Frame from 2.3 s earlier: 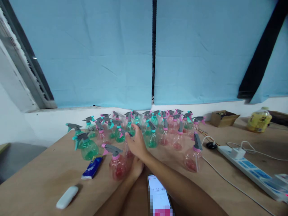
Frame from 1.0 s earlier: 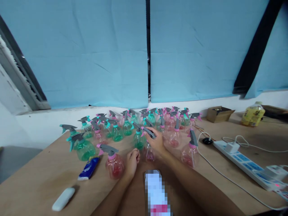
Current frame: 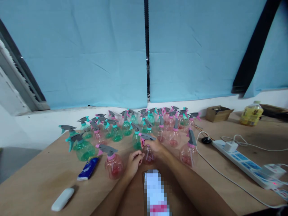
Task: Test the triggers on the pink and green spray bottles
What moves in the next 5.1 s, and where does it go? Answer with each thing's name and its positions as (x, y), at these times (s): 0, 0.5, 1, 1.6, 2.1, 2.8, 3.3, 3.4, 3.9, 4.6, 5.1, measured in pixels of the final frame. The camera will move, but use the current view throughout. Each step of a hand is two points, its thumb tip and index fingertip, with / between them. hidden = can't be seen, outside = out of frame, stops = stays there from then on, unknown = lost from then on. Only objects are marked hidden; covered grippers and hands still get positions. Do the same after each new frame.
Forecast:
pink spray bottle: (149, 150) (149, 150) (149, 151) (148, 151) (148, 150) (138, 150) (132, 149) (129, 149) (123, 147) stops
left hand: (143, 154)/(140, 161) (144, 153)/(140, 161) (144, 153)/(140, 161) (143, 152)/(140, 160) (144, 153)/(140, 163) (150, 160)/(149, 171) (147, 157)/(147, 168) (146, 156)/(146, 166) (139, 149)/(141, 155) (139, 150)/(139, 153) (138, 150)/(139, 153)
right hand: (145, 144)/(142, 144) (145, 144)/(142, 145) (145, 144)/(142, 145) (145, 144)/(142, 145) (143, 144)/(140, 144) (139, 143)/(137, 146) (134, 150)/(133, 144) (134, 150)/(132, 143) (143, 140)/(141, 137) (140, 143)/(139, 134) (137, 140)/(138, 136)

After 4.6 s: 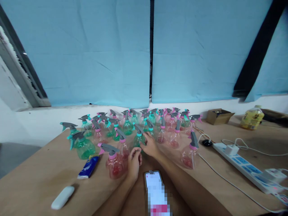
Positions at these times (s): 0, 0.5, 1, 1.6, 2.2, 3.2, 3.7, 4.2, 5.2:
green spray bottle: (139, 139) (140, 140) (150, 145) (159, 146) (159, 147) (158, 147) (158, 147) (154, 144) (142, 138)
left hand: (140, 149)/(140, 152) (140, 150)/(140, 153) (140, 150)/(140, 152) (141, 150)/(141, 151) (142, 150)/(142, 151) (142, 150)/(142, 151) (143, 150)/(143, 152) (147, 152)/(148, 156) (144, 150)/(145, 147)
right hand: (141, 142)/(140, 134) (139, 140)/(139, 136) (144, 136)/(146, 134) (147, 141)/(142, 138) (148, 141)/(143, 139) (148, 141)/(143, 139) (147, 141)/(142, 139) (145, 139)/(146, 129) (152, 137)/(150, 133)

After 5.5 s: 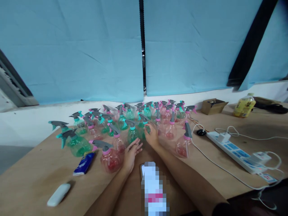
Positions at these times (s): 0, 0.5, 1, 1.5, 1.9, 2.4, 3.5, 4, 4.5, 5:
green spray bottle: (145, 127) (146, 133) (146, 140) (146, 141) (146, 142) (146, 142) (147, 136) (145, 132) (143, 125) (143, 125)
right hand: (146, 128)/(145, 126) (144, 127)/(146, 119) (142, 136)/(137, 134) (142, 136)/(138, 135) (142, 135)/(138, 135) (141, 135)/(137, 135) (144, 129)/(145, 124) (148, 131)/(149, 125) (146, 131)/(146, 126) (152, 130)/(152, 124)

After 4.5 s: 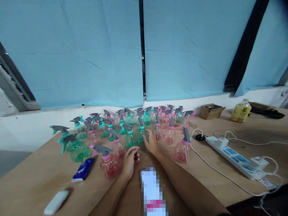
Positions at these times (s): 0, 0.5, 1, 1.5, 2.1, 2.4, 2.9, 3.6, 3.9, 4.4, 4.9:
pink spray bottle: (158, 129) (158, 129) (157, 129) (153, 136) (149, 144) (149, 145) (149, 145) (149, 146) (148, 146) (152, 141) (157, 132)
right hand: (145, 136)/(146, 130) (152, 135)/(152, 129) (154, 130)/(159, 122) (149, 131)/(151, 123) (144, 138)/(140, 138) (144, 139)/(139, 140) (144, 140)/(141, 140) (144, 140)/(141, 140) (144, 140)/(140, 140) (148, 133)/(146, 132) (153, 134)/(157, 123)

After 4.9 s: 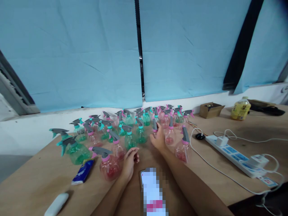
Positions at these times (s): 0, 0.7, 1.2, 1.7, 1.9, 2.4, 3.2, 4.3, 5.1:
pink spray bottle: (170, 133) (170, 133) (170, 133) (164, 133) (163, 134) (156, 144) (153, 152) (153, 152) (154, 148)
right hand: (153, 135)/(156, 124) (154, 134)/(158, 124) (163, 134)/(171, 123) (162, 133)/(172, 124) (161, 131)/(171, 123) (153, 139)/(151, 131) (150, 147)/(145, 146) (149, 146)/(146, 146) (149, 140)/(147, 138)

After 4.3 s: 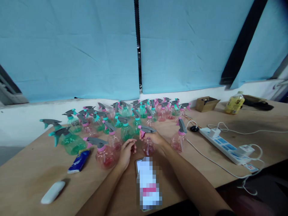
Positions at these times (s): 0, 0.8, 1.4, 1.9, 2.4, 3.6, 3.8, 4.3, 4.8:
pink spray bottle: (148, 142) (149, 139) (160, 125) (162, 122) stops
pink spray bottle: (179, 139) (179, 139) (179, 139) (179, 139) (179, 139) (143, 140) stops
right hand: (145, 137)/(141, 137) (145, 132)/(143, 129) (159, 126)/(165, 117) (158, 124)/(168, 116) (175, 122)/(191, 112) (139, 133)/(137, 133) stops

